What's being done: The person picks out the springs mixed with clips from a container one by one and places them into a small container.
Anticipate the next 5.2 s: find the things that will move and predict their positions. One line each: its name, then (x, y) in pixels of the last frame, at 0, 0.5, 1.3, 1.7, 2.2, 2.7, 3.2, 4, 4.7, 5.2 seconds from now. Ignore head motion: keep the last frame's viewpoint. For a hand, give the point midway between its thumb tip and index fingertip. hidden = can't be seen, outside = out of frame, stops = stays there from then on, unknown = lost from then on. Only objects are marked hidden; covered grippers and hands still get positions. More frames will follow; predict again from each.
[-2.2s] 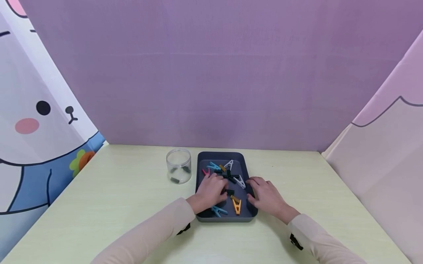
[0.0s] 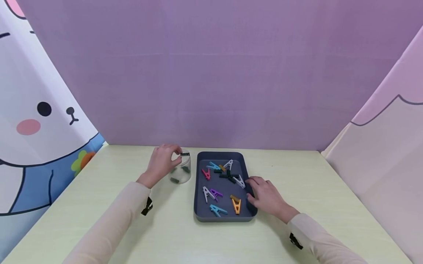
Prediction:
left hand: (179, 155) (179, 157) (180, 156) (184, 154) (197, 161) (212, 177) (224, 189) (231, 198) (230, 199) (228, 196)

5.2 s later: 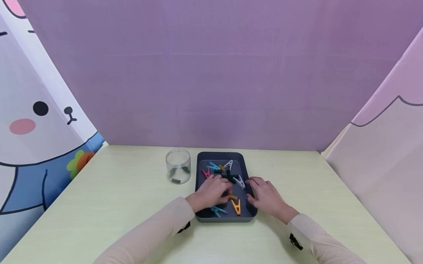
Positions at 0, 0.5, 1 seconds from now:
yellow spring: (233, 197) (225, 187) (213, 172)
left hand: (228, 196) (221, 187) (208, 173)

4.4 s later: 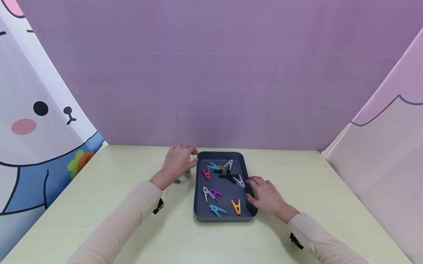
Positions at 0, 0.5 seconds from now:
left hand: (196, 158) (210, 168)

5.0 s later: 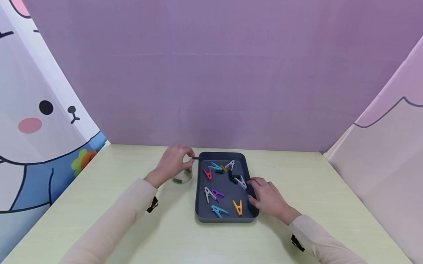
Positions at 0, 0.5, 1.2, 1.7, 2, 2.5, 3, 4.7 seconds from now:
dark green spring: (196, 158) (186, 153) (182, 157) hidden hidden hidden hidden hidden
left hand: (192, 159) (181, 155) (181, 157) (182, 157) (182, 157) (188, 154) (206, 163) (216, 172)

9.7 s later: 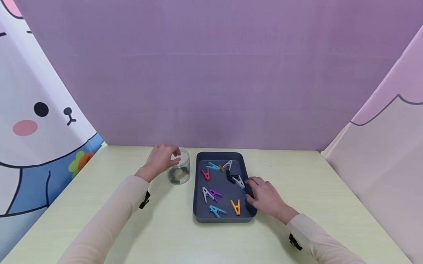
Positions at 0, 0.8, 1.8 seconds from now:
left hand: (178, 158) (188, 154) (216, 172)

